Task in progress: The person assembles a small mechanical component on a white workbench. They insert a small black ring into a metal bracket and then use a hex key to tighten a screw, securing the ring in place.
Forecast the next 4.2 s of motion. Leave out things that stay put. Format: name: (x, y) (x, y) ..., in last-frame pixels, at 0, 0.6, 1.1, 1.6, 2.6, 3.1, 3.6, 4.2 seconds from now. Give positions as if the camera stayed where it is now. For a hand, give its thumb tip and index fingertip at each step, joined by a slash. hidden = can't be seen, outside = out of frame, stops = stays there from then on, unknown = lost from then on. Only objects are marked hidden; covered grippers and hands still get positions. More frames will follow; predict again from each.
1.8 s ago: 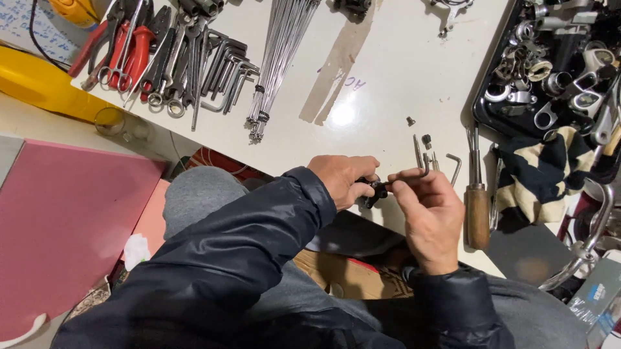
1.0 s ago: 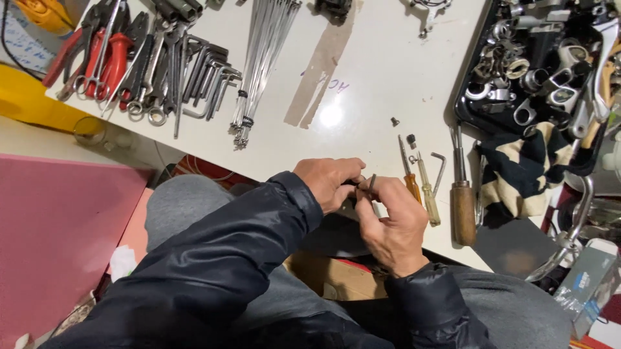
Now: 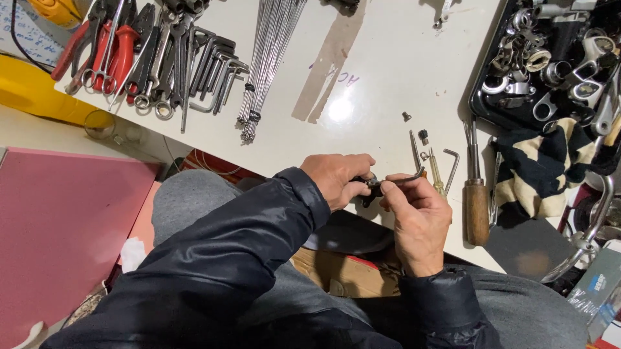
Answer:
dark steel hex key: (405, 179) (407, 181) (381, 180) (379, 179) (383, 182) (384, 181) (385, 183) (379, 176)
right hand: (385, 183)/(389, 177) (384, 184)/(388, 175) (373, 182)/(369, 178) (368, 179)/(377, 179) (363, 177)/(366, 176) (364, 180)/(371, 178) (363, 180)/(366, 179) (367, 179)/(372, 176)

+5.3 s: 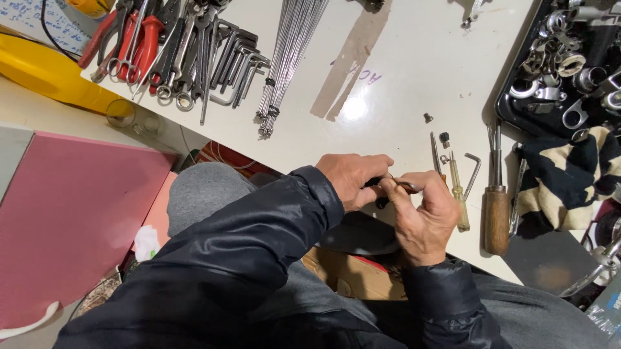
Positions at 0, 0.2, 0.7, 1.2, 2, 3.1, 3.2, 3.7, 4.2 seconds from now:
dark steel hex key: (406, 185) (410, 189) (408, 182) (405, 183) (398, 181) (428, 181) (453, 174) (433, 185) (431, 174)
right hand: (386, 177)/(396, 179) (383, 178)/(393, 177) (385, 178)/(395, 181) (388, 182)/(390, 177) (385, 182)/(391, 177) (413, 173)/(417, 172) (435, 172)/(436, 161) (394, 183)/(395, 185) (394, 180)/(398, 188)

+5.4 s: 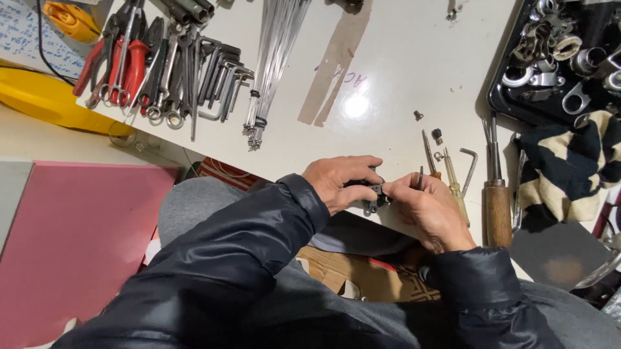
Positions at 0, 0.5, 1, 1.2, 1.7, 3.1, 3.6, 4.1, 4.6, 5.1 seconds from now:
dark steel hex key: (420, 178) (419, 178) (419, 179) (420, 184) (431, 188) (399, 202) (382, 202) (392, 184) (389, 189) (380, 197)
left hand: (376, 192)/(380, 176) (377, 195)/(381, 172) (376, 195)/(375, 182) (376, 193)/(374, 181) (375, 191)/(371, 181) (372, 189)/(371, 180) (372, 189)/(373, 187) (373, 188)/(373, 185) (364, 189)/(369, 182) (368, 188)/(372, 178)
right hand: (382, 188)/(390, 195) (383, 185)/(391, 193) (382, 187)/(388, 193) (382, 187)/(388, 191) (409, 187)/(402, 197) (384, 193)/(379, 185) (382, 192)/(375, 192) (379, 185)/(385, 192) (373, 188)/(369, 186) (375, 183)/(378, 189)

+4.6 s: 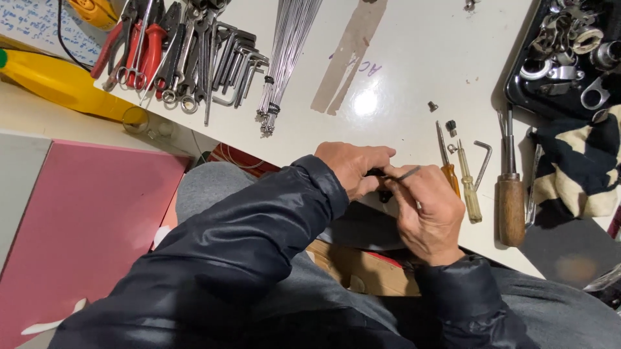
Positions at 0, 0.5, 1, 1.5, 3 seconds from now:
dark steel hex key: (404, 175) (393, 184) (405, 184) (406, 179) (393, 189)
left hand: (376, 177)/(381, 171) (381, 177)/(385, 167) (381, 180)/(386, 170) (387, 177)/(386, 165) (384, 183)/(392, 158)
right hand: (388, 174)/(384, 171) (389, 170)/(392, 176) (392, 173)/(391, 171) (414, 186)/(412, 180) (382, 206)/(387, 205)

